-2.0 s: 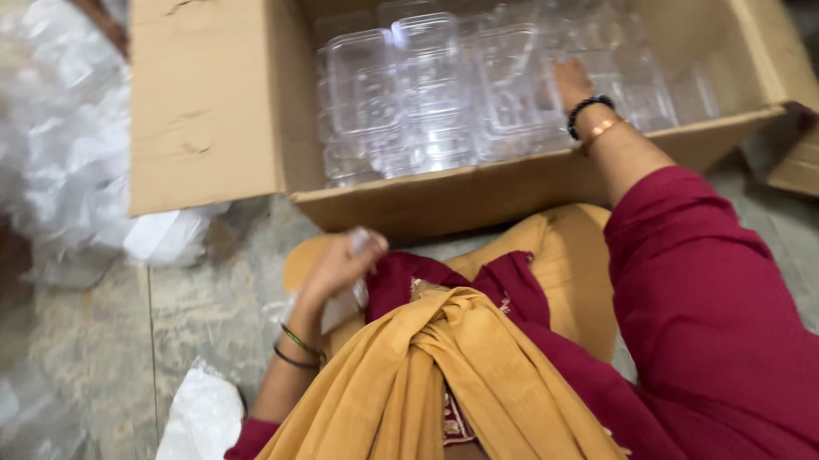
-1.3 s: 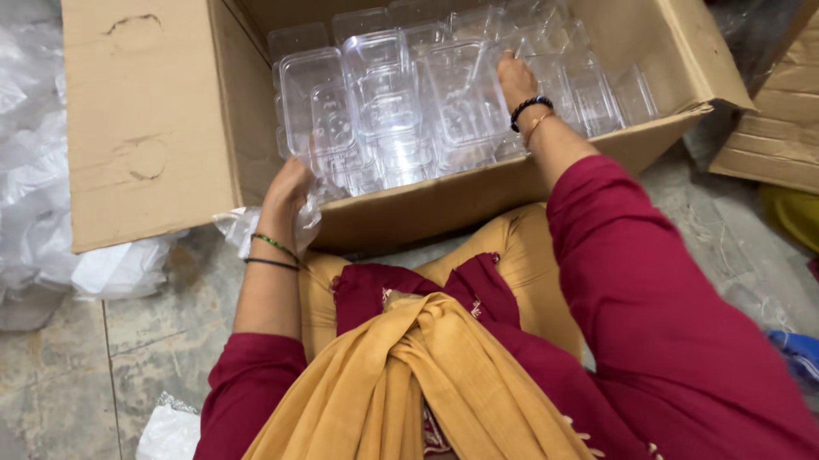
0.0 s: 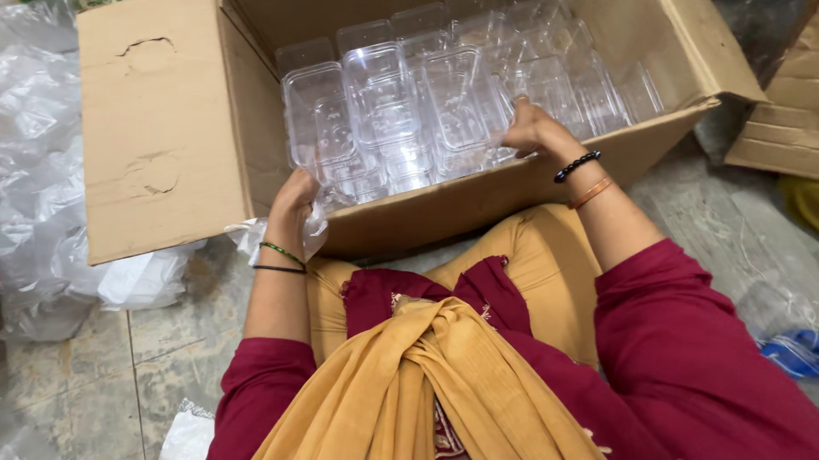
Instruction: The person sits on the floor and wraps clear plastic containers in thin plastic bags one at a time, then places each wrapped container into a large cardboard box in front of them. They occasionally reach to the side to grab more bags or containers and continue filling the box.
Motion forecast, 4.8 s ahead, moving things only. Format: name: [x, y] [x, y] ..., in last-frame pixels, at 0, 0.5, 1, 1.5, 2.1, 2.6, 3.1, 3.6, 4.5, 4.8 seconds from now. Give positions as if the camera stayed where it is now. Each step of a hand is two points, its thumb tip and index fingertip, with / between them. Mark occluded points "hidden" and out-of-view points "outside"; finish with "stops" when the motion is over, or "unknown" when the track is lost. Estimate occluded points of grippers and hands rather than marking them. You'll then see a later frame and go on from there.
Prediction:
bunch of thin clear plastic bags: [279, 234] [274, 231] [273, 229] [273, 223] [275, 221] [279, 223] [275, 224] [276, 217] [270, 221] [265, 222]
stack of clear plastic containers: [320, 115] [315, 111] [313, 109] [308, 108] [305, 107] [309, 108] [306, 111] [312, 110] [303, 102] [298, 103]
stack of clear plastic containers: hidden [499, 104] [493, 104] [482, 105] [485, 107] [492, 77] [491, 85] [491, 85] [505, 64] [502, 68]
left hand: [320, 140]/[334, 149] [317, 133]/[331, 140] [315, 138]/[327, 148] [308, 128]/[325, 140] [308, 128]/[322, 136] [314, 134]/[329, 140] [305, 132]/[320, 137] [307, 130]/[325, 140] [300, 122]/[317, 137] [297, 125]/[310, 138]
right hand: [497, 138]/[520, 101] [494, 135]/[519, 92] [483, 122]/[508, 96] [485, 120]/[503, 95] [507, 112]/[546, 66] [487, 113]/[505, 72] [513, 77]/[534, 50] [533, 111]/[569, 63] [504, 62]/[524, 31] [584, 23]/[588, 17]

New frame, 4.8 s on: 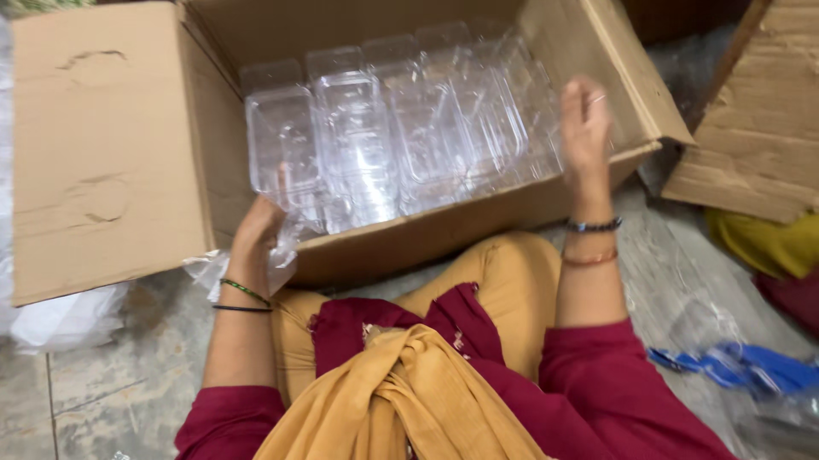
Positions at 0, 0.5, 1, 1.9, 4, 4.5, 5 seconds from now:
bunch of thin clear plastic bags: [243, 266] [246, 260] [249, 263] [258, 304] [450, 182] [309, 405] outside
clear plastic container: hidden hidden hidden hidden [444, 121] [294, 287] [189, 403]
clear plastic container: hidden hidden [605, 45] [453, 121] hidden hidden hidden
left hand: [283, 166]/[292, 176] [281, 161]/[286, 167] [278, 167]/[291, 194] [270, 217]/[272, 205] [425, 108]/[423, 99] [255, 367]/[270, 372] [136, 424]/[174, 436]
right hand: [570, 92]/[570, 84] [554, 142]/[600, 108] [618, 57]/[635, 52] [572, 150]/[542, 119] [516, 66]/[515, 59] [317, 351]/[314, 354] [252, 396]/[249, 382]

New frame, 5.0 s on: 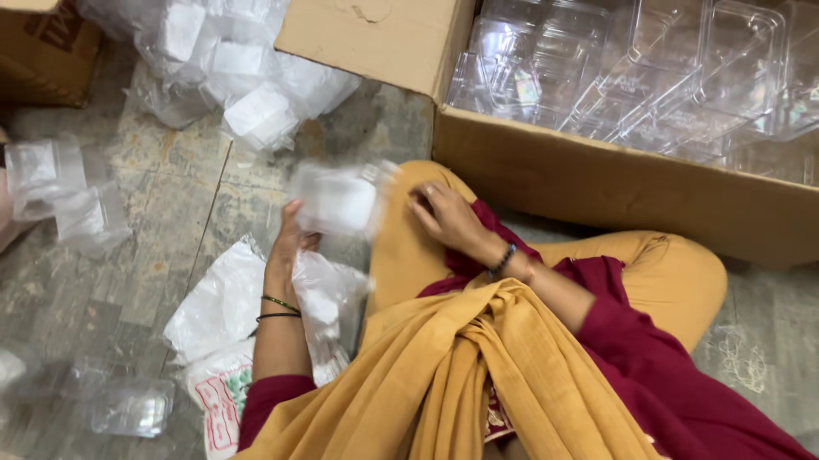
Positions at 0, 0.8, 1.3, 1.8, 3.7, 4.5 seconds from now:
bunch of thin clear plastic bags: [330, 300] [451, 244] [516, 256] [530, 264] [424, 207] [328, 235]
clear plastic container: [339, 201] [338, 178] [338, 178] [338, 178] [338, 178] hidden
clear plastic container: hidden [508, 76] [508, 76] [508, 76] [508, 76] [327, 168]
left hand: [301, 192]/[316, 219] [412, 134]/[429, 117] [523, 197]/[519, 201] [534, 213]/[528, 197] [408, 150]/[417, 133] [301, 148]/[316, 164]
right hand: [412, 206]/[414, 195] [466, 178]/[469, 171] [553, 192]/[544, 187] [566, 214]/[562, 209] [490, 149]/[494, 173] [468, 74]/[498, 19]

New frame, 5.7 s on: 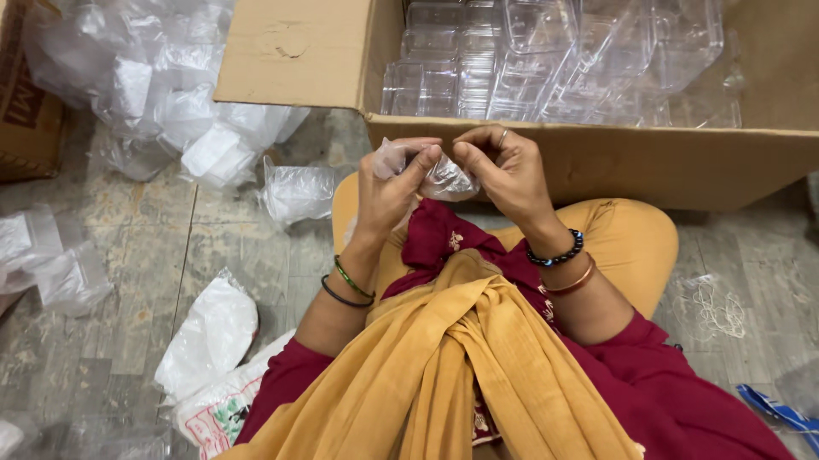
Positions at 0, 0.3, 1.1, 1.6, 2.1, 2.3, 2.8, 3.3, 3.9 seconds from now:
bunch of thin clear plastic bags: [429, 176] [446, 191] [456, 200] [475, 208] [476, 206] [465, 207] [473, 216] [479, 228] [477, 226]
left hand: [437, 150]/[437, 139] [464, 167]/[462, 172] [468, 186]/[470, 193] [480, 191]/[483, 198] [482, 190]/[485, 184] [482, 192]/[488, 178] [483, 201]/[485, 194] [485, 201]/[466, 201] [478, 184]/[473, 170]
right hand: [459, 151]/[455, 144] [492, 169]/[486, 164] [509, 183]/[507, 182] [533, 174]/[525, 175] [528, 190]/[541, 182] [509, 195]/[511, 175] [520, 177]/[524, 182] [520, 187]/[534, 166] [510, 189]/[509, 172]

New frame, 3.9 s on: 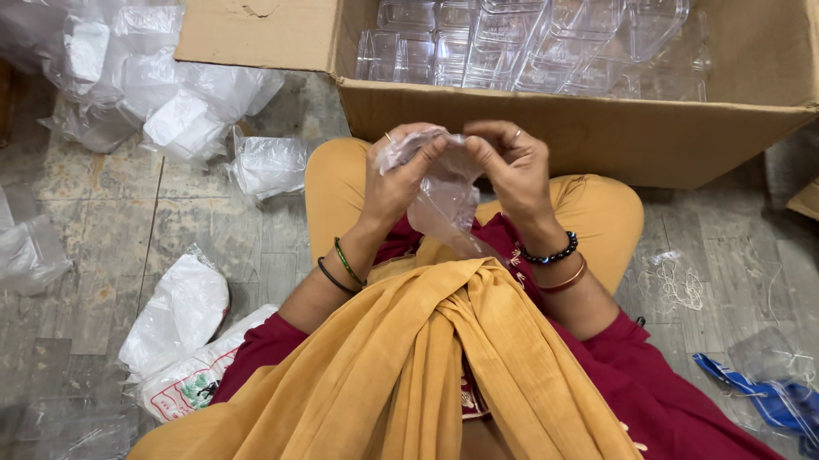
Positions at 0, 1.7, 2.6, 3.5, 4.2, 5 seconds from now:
bunch of thin clear plastic bags: [442, 185] [360, 191] [270, 242] [285, 229] [287, 205] [425, 95]
clear plastic container: hidden hidden [259, 156] [260, 143] [251, 121] [255, 121]
left hand: [441, 142]/[438, 129] [321, 99]/[332, 94] [223, 146]/[240, 169] [218, 164]/[230, 185] [234, 132]/[262, 142] outside
right hand: [473, 148]/[473, 131] [405, 116]/[402, 134] [350, 64]/[352, 14] [366, 75]/[347, 10] [388, 63]/outside [501, 110]/[550, 44]

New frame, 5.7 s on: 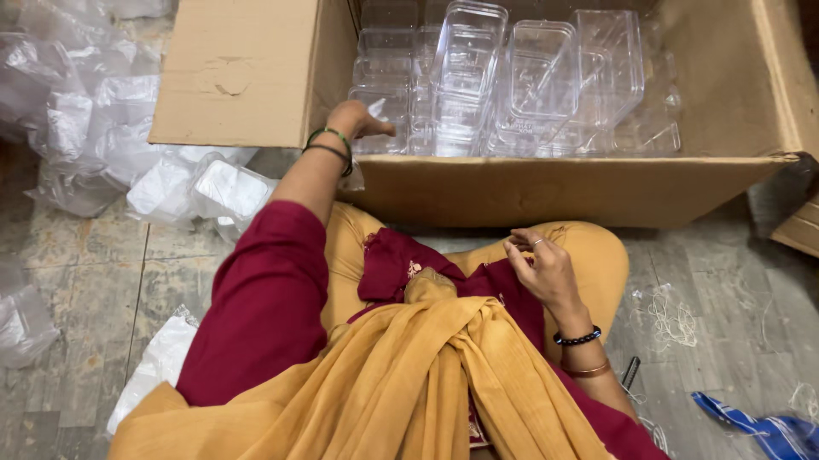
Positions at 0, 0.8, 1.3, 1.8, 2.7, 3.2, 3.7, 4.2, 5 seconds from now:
bunch of thin clear plastic bags: [358, 147] [336, 78] [352, 251] [380, 296] [395, 277] [394, 285] [375, 287] [400, 296] [396, 318]
clear plastic container: [381, 121] [488, 24] [496, 89] hidden hidden hidden hidden hidden hidden
left hand: [399, 134]/[361, 128] [424, 75]/outside [325, 162]/[361, 119] [323, 236]/[374, 228] [399, 274]/[404, 268] [404, 265]/[402, 260] [411, 288]/[411, 273] [397, 280]/[406, 277] [369, 333]/[392, 336]
right hand: [510, 245]/[515, 233] [488, 242]/[494, 233] [393, 233]/[395, 218] [412, 258]/[416, 257] [426, 272]/[425, 265] [439, 275]/[433, 275] [448, 271]/[446, 267] [452, 258]/[448, 261] [472, 274]/[472, 274]

